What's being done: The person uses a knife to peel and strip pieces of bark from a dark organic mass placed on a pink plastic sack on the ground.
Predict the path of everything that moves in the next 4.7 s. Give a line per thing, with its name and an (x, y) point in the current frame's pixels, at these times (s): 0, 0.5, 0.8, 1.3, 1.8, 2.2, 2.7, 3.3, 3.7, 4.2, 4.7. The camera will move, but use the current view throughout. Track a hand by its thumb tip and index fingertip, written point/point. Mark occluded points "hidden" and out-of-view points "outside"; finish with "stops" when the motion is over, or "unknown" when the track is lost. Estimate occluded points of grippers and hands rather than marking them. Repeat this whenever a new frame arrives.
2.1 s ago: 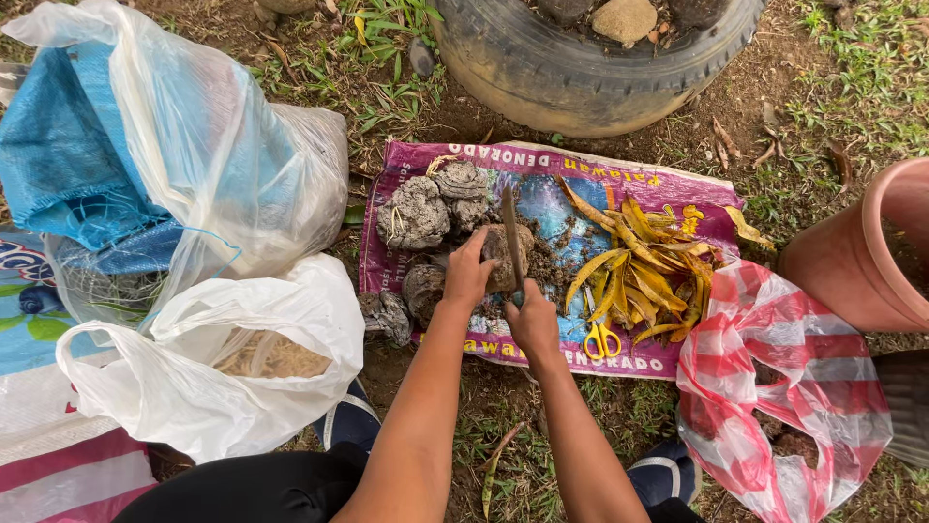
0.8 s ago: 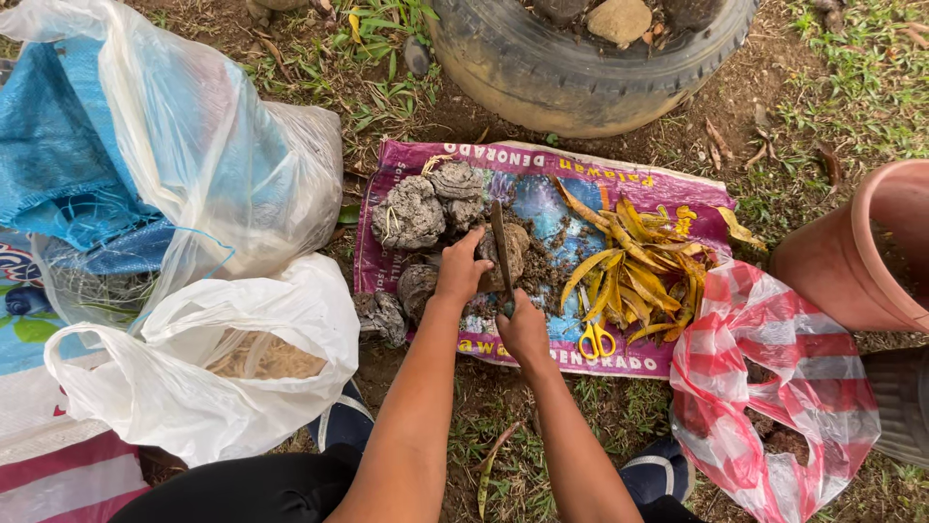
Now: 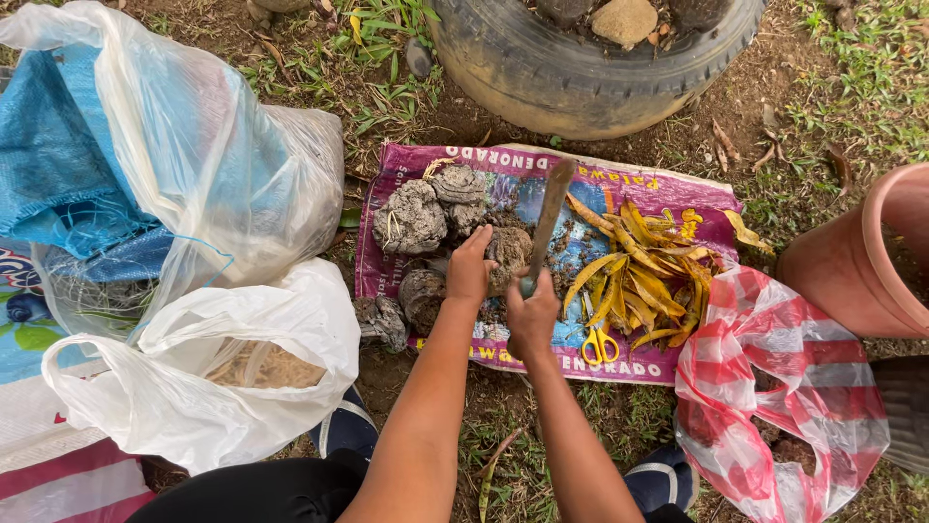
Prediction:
long knife with teal handle: (544, 232) (505, 255) (543, 233) (504, 259) (526, 245) (527, 242) (534, 233) (505, 256) (503, 259) (514, 253) (514, 255)
right hand: (513, 284)/(519, 281) (497, 309)/(504, 302) (514, 288)/(521, 285) (497, 314)/(499, 308) (516, 305)/(523, 295) (518, 297)/(524, 289) (514, 291)/(520, 286) (504, 304)/(510, 299) (497, 313)/(505, 302) (505, 309)/(515, 296) (506, 307)/(514, 296)

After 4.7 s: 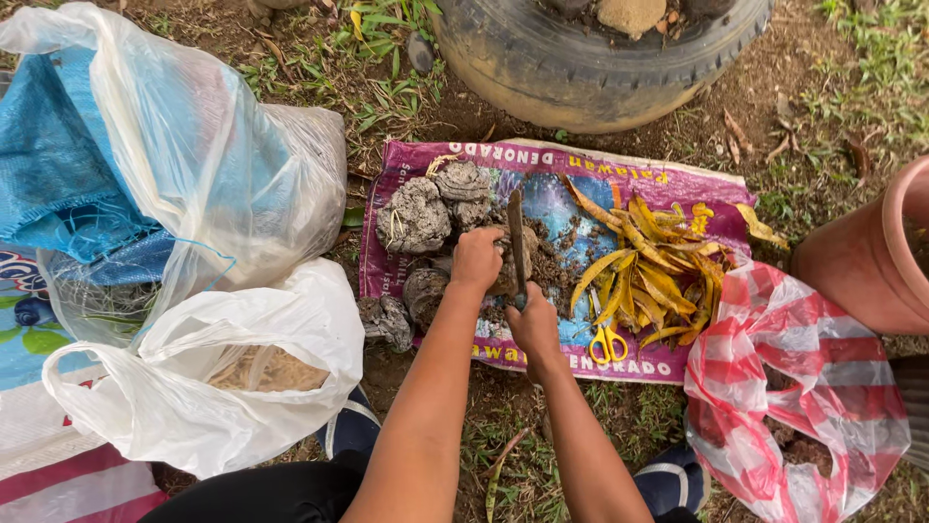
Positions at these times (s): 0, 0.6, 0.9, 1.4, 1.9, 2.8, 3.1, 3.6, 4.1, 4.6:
long knife with teal handle: (518, 251) (537, 223) (518, 245) (535, 222) (508, 250) (512, 252) (544, 226) (538, 244) (532, 232) (522, 233)
right hand: (511, 304)/(518, 293) (518, 286)/(524, 281) (511, 303)/(519, 296) (519, 288)/(526, 281) (505, 309)/(513, 297) (506, 306)/(513, 296) (518, 283)/(527, 277) (512, 297)/(518, 295) stops

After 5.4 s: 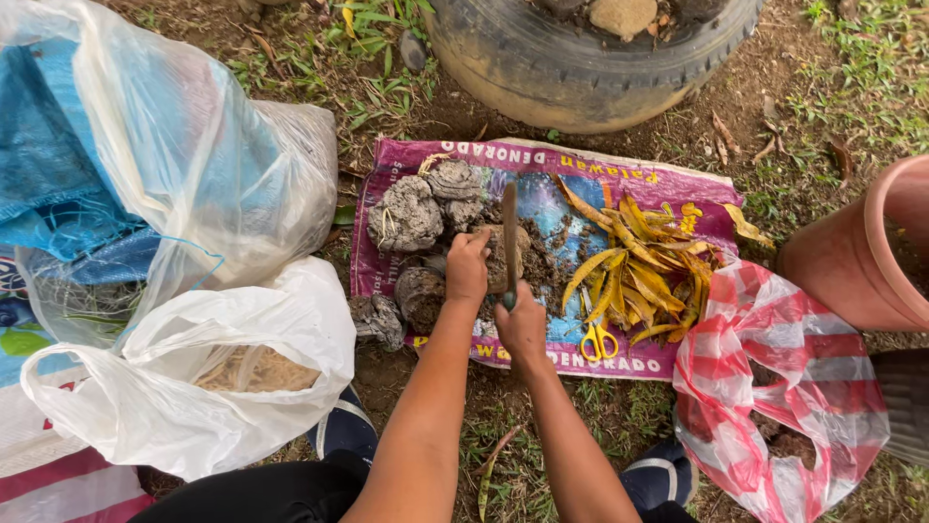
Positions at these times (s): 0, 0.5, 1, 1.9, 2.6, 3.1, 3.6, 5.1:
long knife with teal handle: (511, 247) (530, 232) (527, 240) (516, 244) (515, 249) (514, 246) (527, 237) (509, 263)

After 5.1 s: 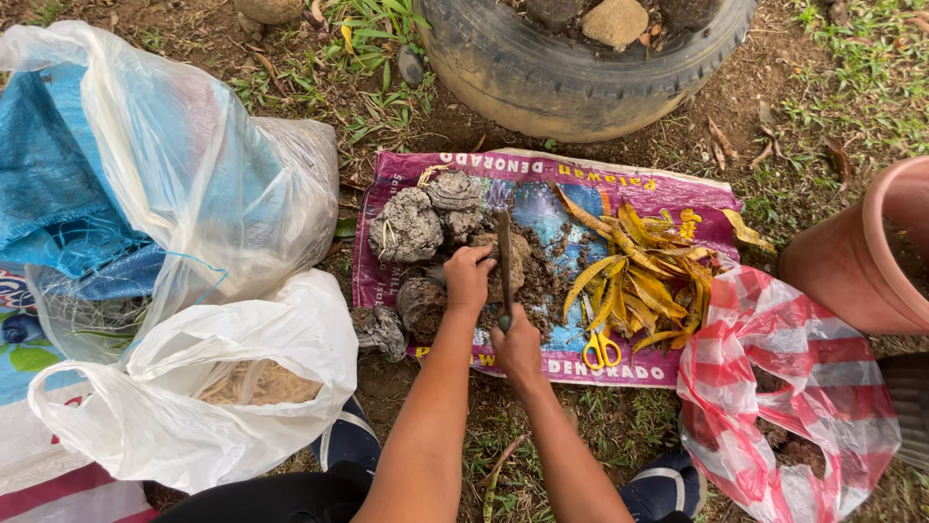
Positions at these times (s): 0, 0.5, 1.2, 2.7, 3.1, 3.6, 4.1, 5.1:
long knife with teal handle: (505, 270) (502, 265) (514, 240) (503, 269) (514, 244) (530, 239) (531, 247) (502, 271)
right hand: (497, 324)/(504, 317) (498, 324)/(508, 312) (508, 300)/(516, 287) (497, 325)/(512, 305) (509, 304)/(516, 291) (512, 298)/(519, 295) (507, 300)/(517, 295) (495, 324)/(506, 314)

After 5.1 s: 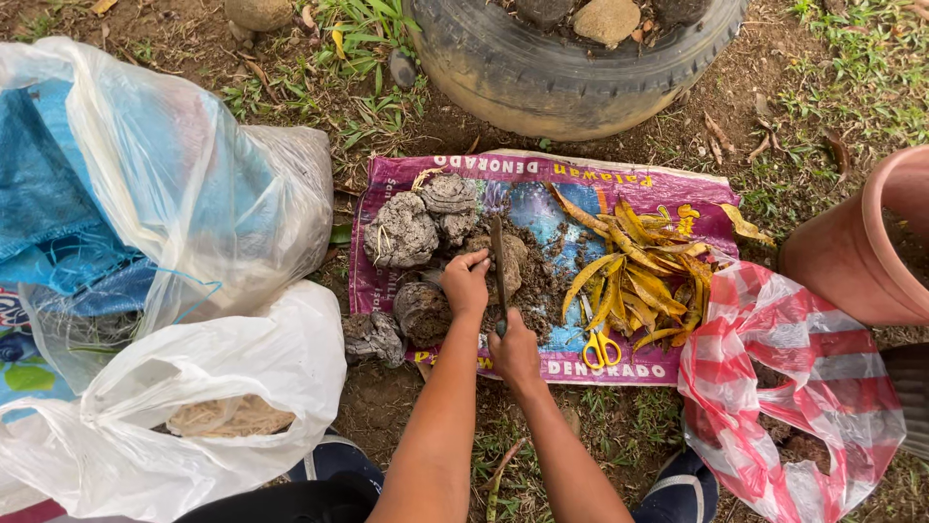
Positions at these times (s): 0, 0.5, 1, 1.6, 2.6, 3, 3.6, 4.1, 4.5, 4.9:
long knife with teal handle: (499, 275) (493, 269) (498, 262) (514, 251) (498, 269) (563, 260) (587, 248) (540, 247) (515, 255) (513, 253)
round brown organic clump: (496, 266) (496, 266) (495, 266) (498, 270) (498, 265) (477, 269) (480, 274) (506, 276) (493, 270) (499, 269)
left hand: (486, 260)/(483, 250) (481, 259)/(481, 248) (483, 261)/(482, 251) (484, 259)/(483, 253) (483, 262)/(487, 257) (522, 253)/(530, 247) (552, 260)/(555, 259) (498, 264)/(507, 256) (488, 258)/(492, 251) (492, 261)/(493, 253)
right hand: (493, 328)/(505, 319) (494, 325)/(503, 312) (500, 321)/(509, 305) (503, 308)/(509, 300) (503, 327)/(511, 319) (558, 317)/(566, 304) (580, 303)/(588, 291) (529, 304)/(538, 292) (509, 316)/(512, 310) (510, 312)/(517, 301)

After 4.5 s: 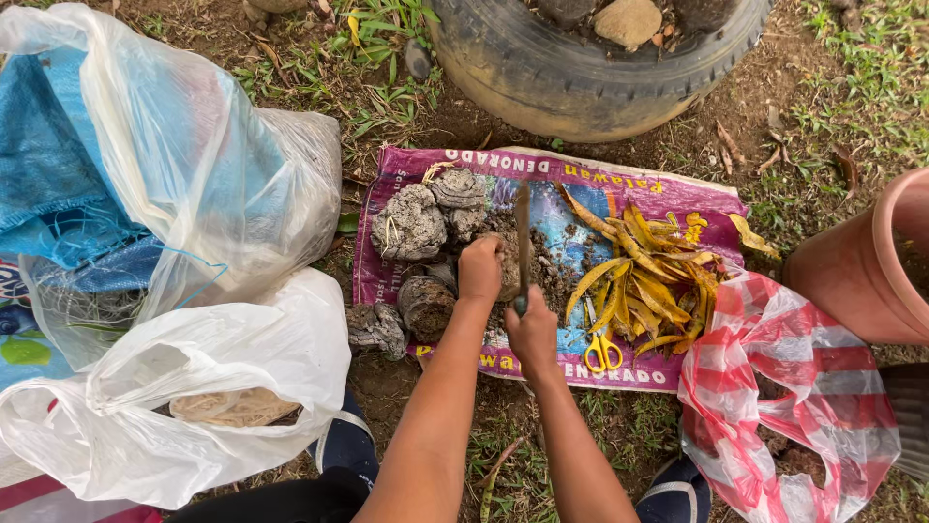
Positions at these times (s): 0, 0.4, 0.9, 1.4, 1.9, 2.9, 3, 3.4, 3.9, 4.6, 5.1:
long knife with teal handle: (523, 250) (521, 248) (535, 240) (523, 242) (511, 259) (509, 263) (518, 257) (517, 264) (522, 268) (586, 262) (585, 262)
left hand: (495, 252)/(499, 245) (498, 254)/(500, 247) (496, 246)/(498, 237) (497, 244)/(495, 234) (496, 246)/(494, 241) (494, 246)/(488, 226) (501, 243)/(495, 233) (494, 265)/(481, 236) (496, 290)/(484, 233) (545, 254)/(549, 230) (553, 273)/(549, 272)
right hand: (513, 312)/(516, 305) (515, 307)/(522, 296) (517, 295)/(524, 291) (514, 295)/(514, 294) (508, 316)/(515, 307) (507, 322)/(517, 313) (514, 315)/(519, 306) (513, 322)/(515, 321) (519, 326)/(528, 313) (571, 315)/(581, 303) (569, 315)/(579, 306)

